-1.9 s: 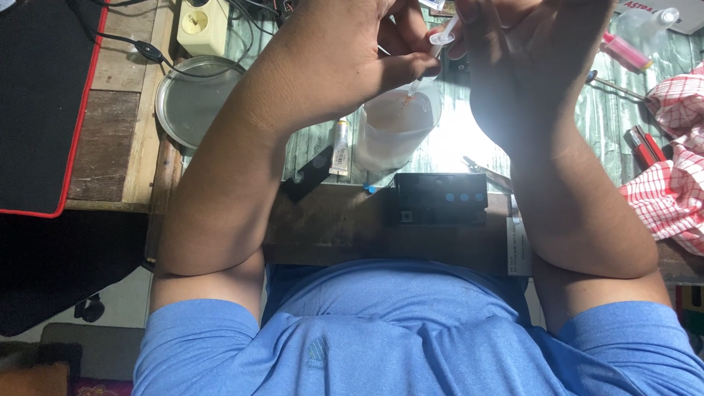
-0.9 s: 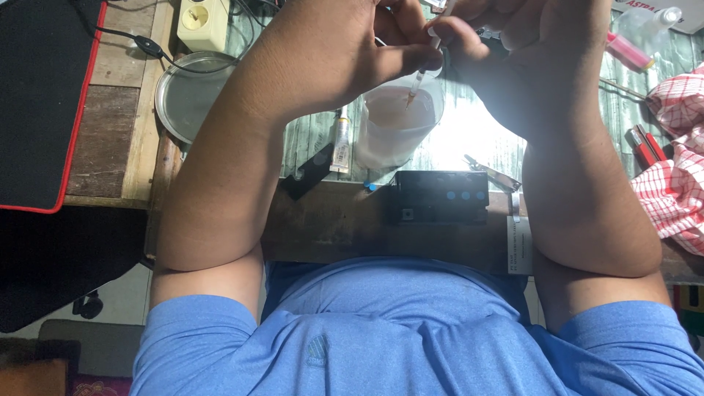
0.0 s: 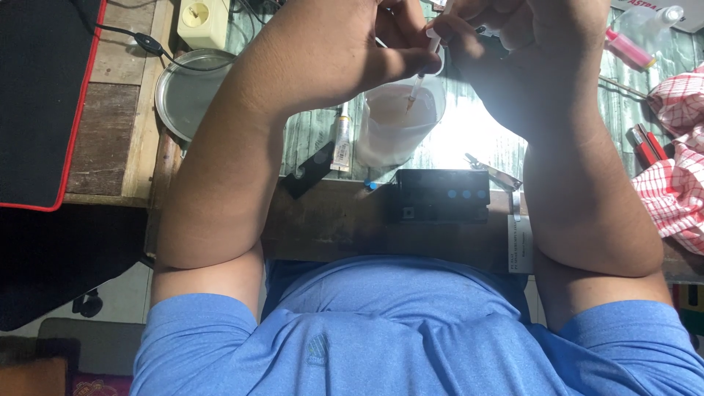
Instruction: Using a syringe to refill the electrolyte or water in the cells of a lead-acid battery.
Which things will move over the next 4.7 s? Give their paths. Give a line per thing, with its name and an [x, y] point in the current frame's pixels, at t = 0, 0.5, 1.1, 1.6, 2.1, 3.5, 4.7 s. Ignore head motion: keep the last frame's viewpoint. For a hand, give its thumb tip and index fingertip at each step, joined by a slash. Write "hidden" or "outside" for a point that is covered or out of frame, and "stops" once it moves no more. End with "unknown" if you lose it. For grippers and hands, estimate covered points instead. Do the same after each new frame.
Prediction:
clear plastic syringe with orange needle hub: [435, 44] [439, 37] [536, 34] [545, 161] [514, 178] [491, 188] [535, 22]
left hand: [436, 65]/[426, 47] [437, 62]/[437, 48] [355, 122]/[349, 58] [387, 238]/[360, 210] [404, 230]/[377, 212] [403, 227]/[373, 215] [481, 120]/[441, 42]
right hand: [444, 21]/[476, 17] [428, 35]/[456, 11] outside/[538, 21] [538, 156]/[632, 137] [511, 178]/[574, 170] [496, 191]/[513, 181] [532, 8]/outside

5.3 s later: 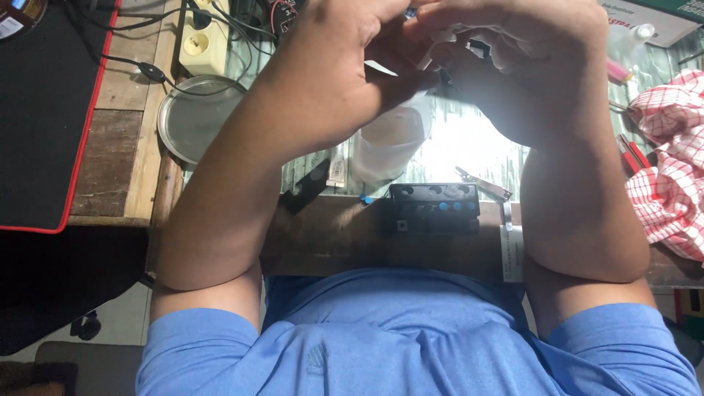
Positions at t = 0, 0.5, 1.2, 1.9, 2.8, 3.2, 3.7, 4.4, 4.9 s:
clear plastic syringe with orange needle hub: [429, 53] [417, 63] [413, 65] [419, 66] [418, 70] [418, 70] [423, 70] [452, 65] [488, 72]
left hand: [433, 69]/[434, 47] [413, 83]/[437, 40] [422, 71]/[450, 34] [422, 82]/[446, 51] [415, 84]/[439, 66] [415, 86]/[437, 64] [406, 86]/[447, 41] [437, 90]/[430, 57] [468, 119]/[465, 15]
right hand: [417, 43]/[425, 30] [422, 39]/[430, 32] [427, 29]/[452, 51] [467, 51]/[438, 50] [443, 12]/[469, 32] [439, 10]/[443, 28] unknown

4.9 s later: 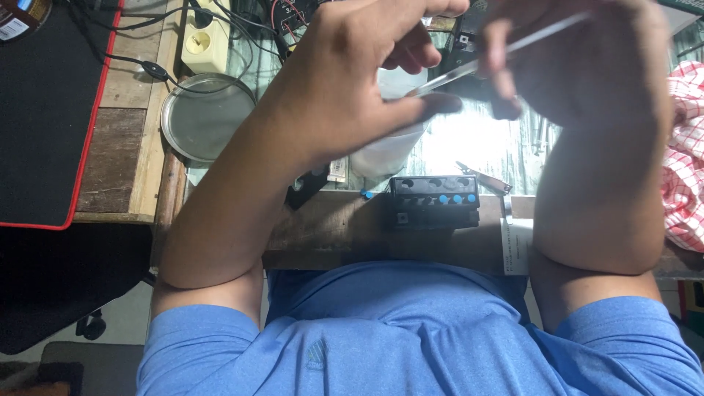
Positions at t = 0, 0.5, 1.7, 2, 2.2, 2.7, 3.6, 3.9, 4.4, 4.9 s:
clear plastic syringe with orange needle hub: [484, 62] [600, 138] [495, 182] [477, 181] [476, 179] [479, 178] [472, 185] [467, 188] [468, 183] [494, 193]
left hand: [465, 108]/[460, 6] [450, 260]/[439, 197] [424, 236]/[421, 182] [425, 233]/[423, 182] [424, 234]/[421, 176] [424, 231]/[416, 167] [422, 228]/[415, 170] [423, 230]/[414, 170] [423, 233]/[414, 168] [425, 241]/[401, 169]
right hand: outside/[501, 30] outside/[650, 119] [547, 180]/[494, 191] [520, 180]/[479, 189] [526, 176]/[482, 187] [532, 174]/[484, 174] [522, 194]/[462, 173] [506, 195]/[458, 175] [506, 203]/[472, 184] [527, 212]/[520, 206]

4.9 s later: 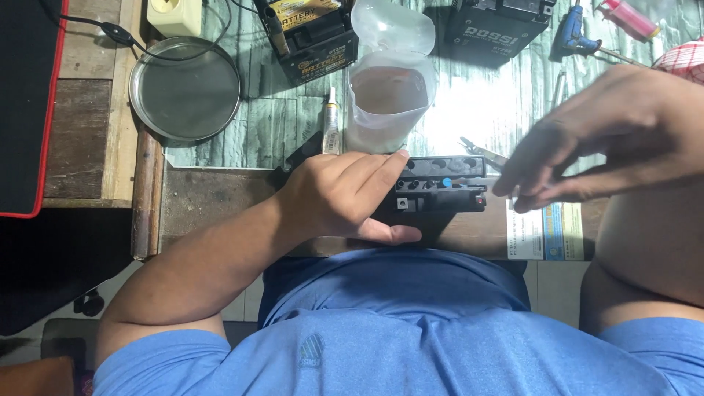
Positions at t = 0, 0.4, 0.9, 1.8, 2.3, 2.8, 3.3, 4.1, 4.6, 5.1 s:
clear plastic syringe with orange needle hub: [504, 185] [515, 197] [441, 238] [434, 230] [435, 232] [434, 233] [433, 236] [435, 243] [437, 246] [443, 258]
left hand: [425, 236]/[399, 156] [424, 222]/[403, 188] [438, 249]/[447, 241] [430, 243]/[438, 235] [431, 247]/[440, 237] [433, 244]/[438, 236] [431, 246]/[439, 236] [431, 248]/[440, 238] [433, 251]/[442, 240] [441, 251]/[444, 245]
right hand: [542, 208]/[533, 201] [527, 242]/[533, 241] [432, 282]/[457, 295] [421, 269]/[440, 282] [425, 275]/[443, 287] [421, 276]/[442, 288] [422, 282]/[444, 296] [429, 292]/[445, 300] [426, 298]/[448, 314] [447, 310]/[453, 320]

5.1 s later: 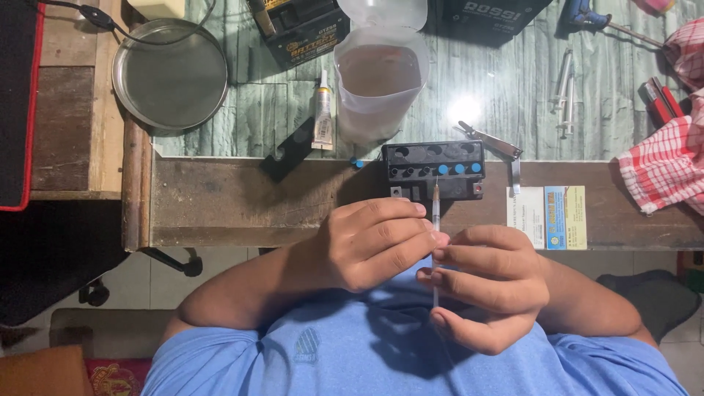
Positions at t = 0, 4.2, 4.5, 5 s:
clear plastic syringe with orange needle hub: [436, 249] hidden [587, 80] [523, 167]
left hand: [433, 242]/[437, 236] [375, 133]/[356, 11] [356, 226]/[324, 216] [393, 221]/[372, 181]

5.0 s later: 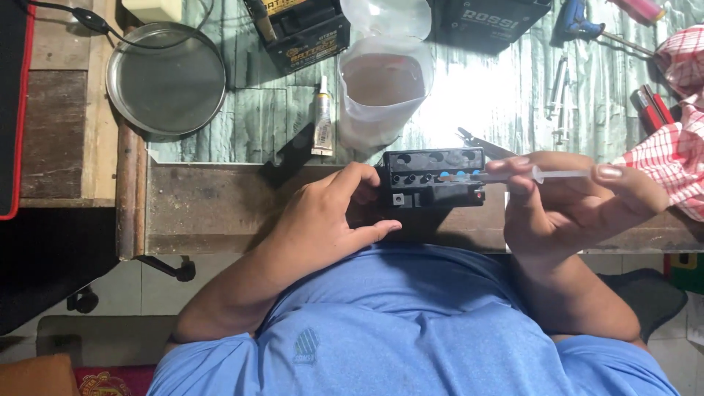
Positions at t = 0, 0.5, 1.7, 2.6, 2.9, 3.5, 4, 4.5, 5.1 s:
clear plastic syringe with orange needle hub: [526, 175] [517, 171] [517, 171] [524, 174] [523, 173] [526, 172] [528, 174] [518, 175] [509, 176]
right hand: [525, 177]/[597, 181] [516, 170]/[582, 174] [516, 169]/[575, 181] [531, 170]/[586, 185] [528, 168]/[583, 182] [531, 167]/[587, 180] [535, 169]/[590, 188] [524, 169]/[575, 186] [518, 171]/[565, 188]

